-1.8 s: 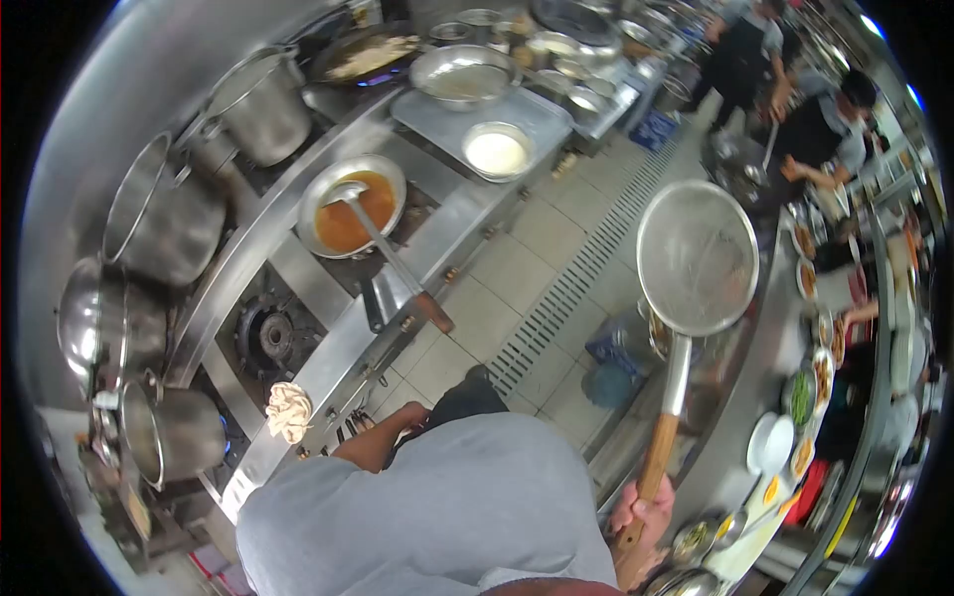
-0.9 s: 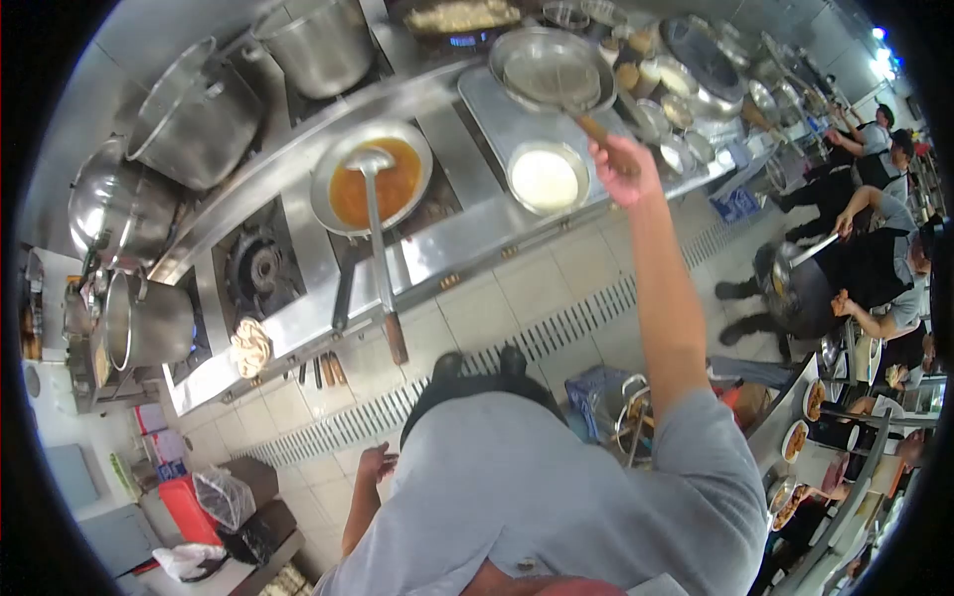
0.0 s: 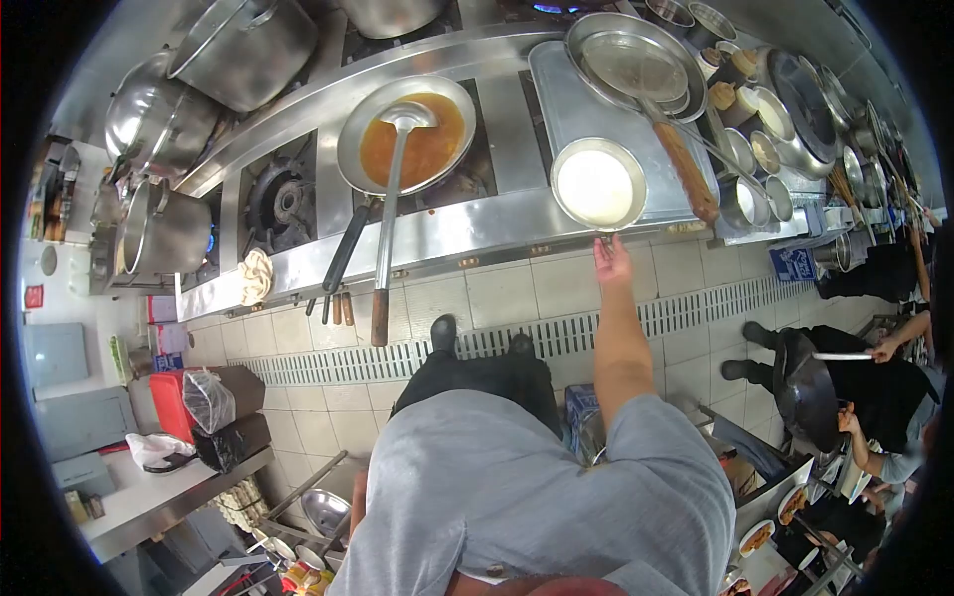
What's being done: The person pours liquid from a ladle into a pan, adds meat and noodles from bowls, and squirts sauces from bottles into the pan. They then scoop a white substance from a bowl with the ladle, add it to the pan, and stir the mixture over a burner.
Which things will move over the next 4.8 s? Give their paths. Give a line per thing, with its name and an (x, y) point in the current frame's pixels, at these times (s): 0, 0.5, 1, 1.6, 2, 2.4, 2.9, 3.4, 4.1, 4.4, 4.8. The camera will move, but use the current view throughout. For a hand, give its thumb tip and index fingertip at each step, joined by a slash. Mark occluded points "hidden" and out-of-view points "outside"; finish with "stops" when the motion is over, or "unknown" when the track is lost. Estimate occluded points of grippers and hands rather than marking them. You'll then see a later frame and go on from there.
left hand: (381, 470)/(380, 462) (378, 470)/(377, 462) (377, 468)/(374, 458) (364, 456)/(364, 451) (332, 335)/(344, 339) (337, 326)/(352, 323) (359, 332)/(389, 349) (389, 288)/(397, 306) (367, 304)/(373, 311) (361, 298)/(373, 304) (366, 274)/(372, 279)
right hand: (615, 232)/(608, 235) (616, 233)/(607, 237) (612, 233)/(606, 238) (600, 243)/(592, 247) (441, 332)/(469, 308) (331, 335)/(382, 312) (374, 463)/(410, 464) (318, 579)/(307, 579) outside outside (317, 591)/(312, 593)

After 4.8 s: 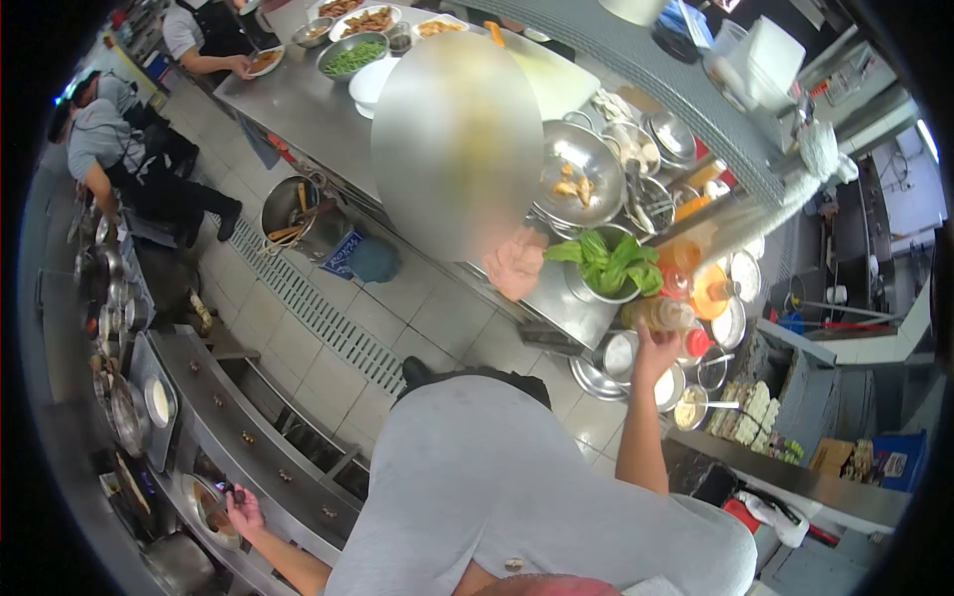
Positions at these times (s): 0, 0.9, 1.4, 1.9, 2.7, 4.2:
long steel ladle with wooden handle: (224, 498) (221, 546) (231, 566) (229, 568) (233, 563) (199, 511)
dark sauce bottle with yellow label: (656, 314) (617, 291) (237, 431) (196, 489) (189, 486) (581, 385)
left hand: (225, 491)/(229, 487) (238, 568)/(245, 575) (262, 591)/(264, 589) outside/(269, 594) (257, 585)/(260, 584) (229, 573)/(229, 557)
right hand: (642, 321)/(667, 318) (576, 326)/(608, 284) (230, 469)/(212, 445) (197, 513)/(187, 494) (194, 508)/(174, 493) (556, 403)/(586, 368)

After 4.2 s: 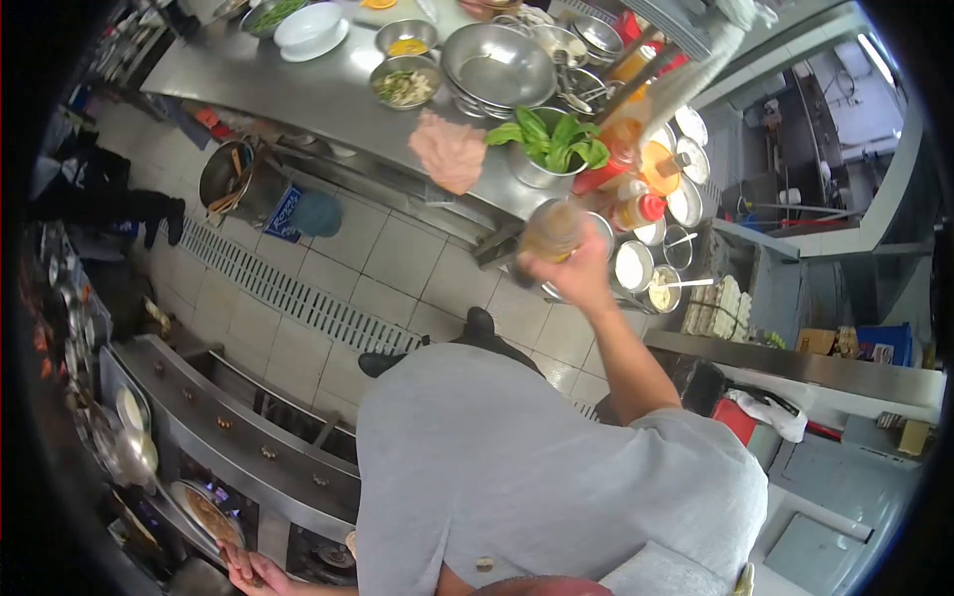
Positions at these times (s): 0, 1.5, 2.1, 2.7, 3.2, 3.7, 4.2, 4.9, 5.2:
long steel ladle with wooden handle: (186, 510) (234, 340) (232, 341) (237, 344) stops
dark sauce bottle with yellow label: (547, 243) (598, 190) stops
orange sauce squeeze bottle: (620, 137) (627, 123) (683, 114) (522, 170) stops
red sauce bottle with red cap: (602, 173) (602, 173) (602, 173) (602, 173) (610, 153) (606, 147) (608, 142) (615, 158) (615, 158)
left hand: (226, 568)/(222, 550) (269, 458)/(272, 425) (260, 452)/(265, 420) (268, 455)/(272, 425) (271, 458)/(274, 430) (275, 462)/(277, 430) (277, 459)/(279, 425) (285, 469)/(284, 435) (284, 465)/(283, 432)
right hand: (524, 256)/(548, 213) (620, 134)/(637, 135) (700, 118)/(717, 96) (536, 175)/(554, 144) (621, 156)/(631, 138) (609, 160)/(617, 143) (610, 156)/(620, 144) (629, 111)/(643, 107) (619, 126)/(630, 120)

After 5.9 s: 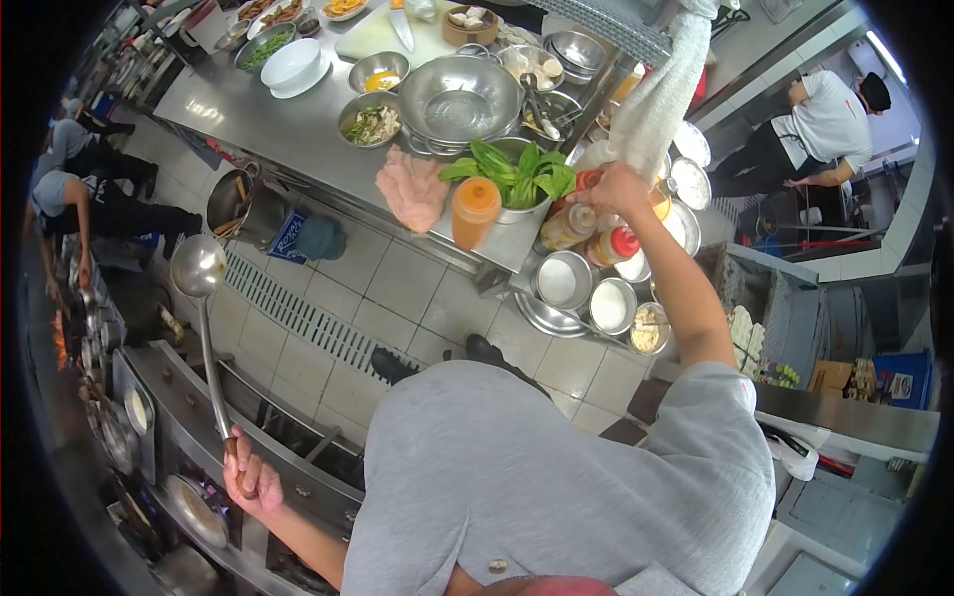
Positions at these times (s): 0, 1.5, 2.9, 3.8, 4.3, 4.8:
long steel ladle with wooden handle: (210, 362) (207, 384) (183, 426) (208, 569) (197, 549) (200, 549)
orange sauce squeeze bottle: (474, 212) (474, 212) (465, 198) (143, 463) (165, 489) (165, 491)
left hand: (226, 456)/(233, 432) (235, 479)/(238, 453) (225, 489)/(224, 463) (238, 574)/(238, 565) (215, 541)/(217, 538) (215, 536)/(218, 535)
right hand: (576, 202)/(598, 187) (644, 103)/(647, 102) (435, 217)/(469, 182) (152, 471)/(143, 466) (169, 504)/(170, 496) (168, 503)/(169, 499)

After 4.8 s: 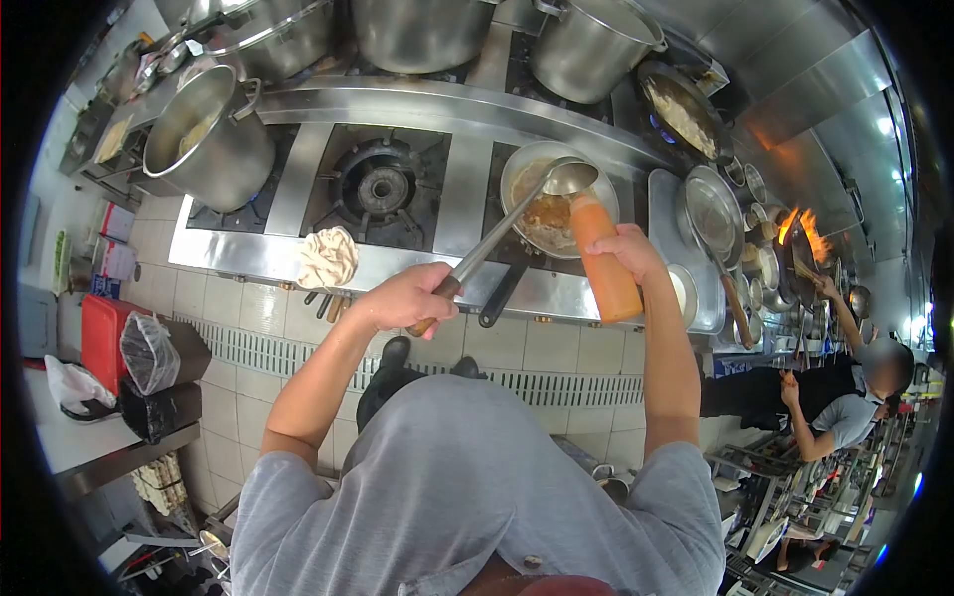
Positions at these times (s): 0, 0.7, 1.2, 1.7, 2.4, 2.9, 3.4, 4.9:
long steel ladle with wooden handle: (501, 231) (507, 222) (495, 206) (522, 223) (497, 548) outside (391, 588) (414, 260)
orange sauce squeeze bottle: (604, 256) (605, 257) (629, 284) (495, 532) outside outside stops
translucent white squeeze bottle: outside outside outside outside outside outside outside (437, 572)
left hand: (453, 312)/(458, 297) (456, 305)/(460, 289) (430, 278)/(437, 262) (428, 207)/(447, 220) (409, 498)/(433, 510) (331, 558)/(353, 564) (299, 545)/(325, 550) (326, 310)/(349, 301)
right hand: (593, 246)/(597, 240) (595, 252)/(601, 239) (613, 284)/(653, 269) (472, 540)/(511, 564) outside outside outside (436, 572)/(476, 570)

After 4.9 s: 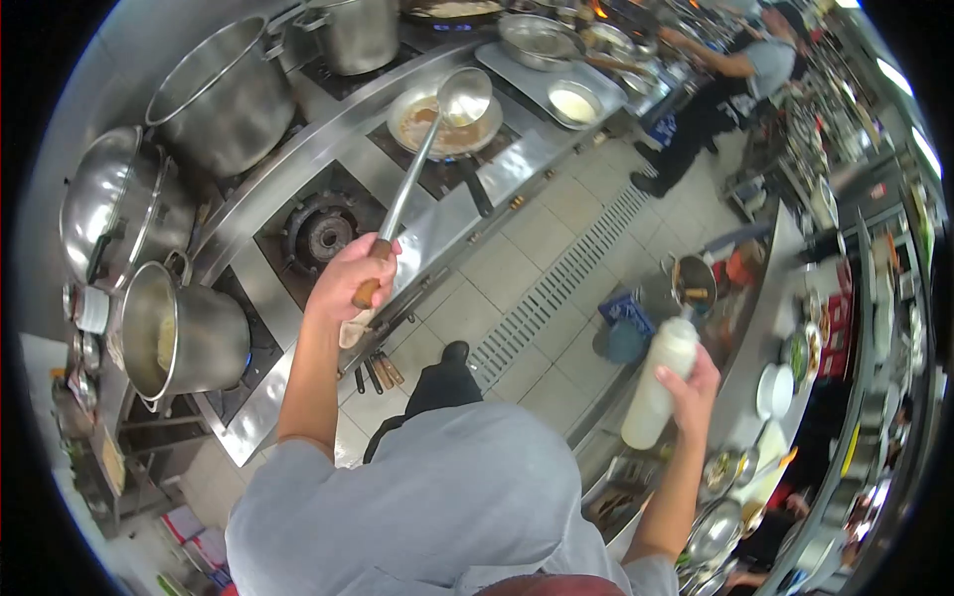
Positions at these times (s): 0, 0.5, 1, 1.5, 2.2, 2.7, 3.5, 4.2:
long steel ladle with wooden handle: (413, 173) (388, 134) (387, 127) (390, 125) (398, 132) (497, 156) (697, 438) (676, 432)
translucent white squeeze bottle: (660, 381) (506, 135) (505, 126) (511, 129) (582, 150) (697, 570) outside outside
left hand: (390, 267)/(398, 252) (371, 213)/(371, 206) (370, 203)/(366, 197) (371, 204)/(367, 198) (361, 187)/(372, 179) (422, 170)/(435, 169) (623, 451)/(637, 459) (597, 453)/(600, 459)
right hand: (660, 372)/(677, 341) (470, 118)/(490, 114) (468, 113)/(494, 104) (475, 116)/(503, 102) (561, 151)/(604, 135) (690, 567)/(723, 570) outside outside

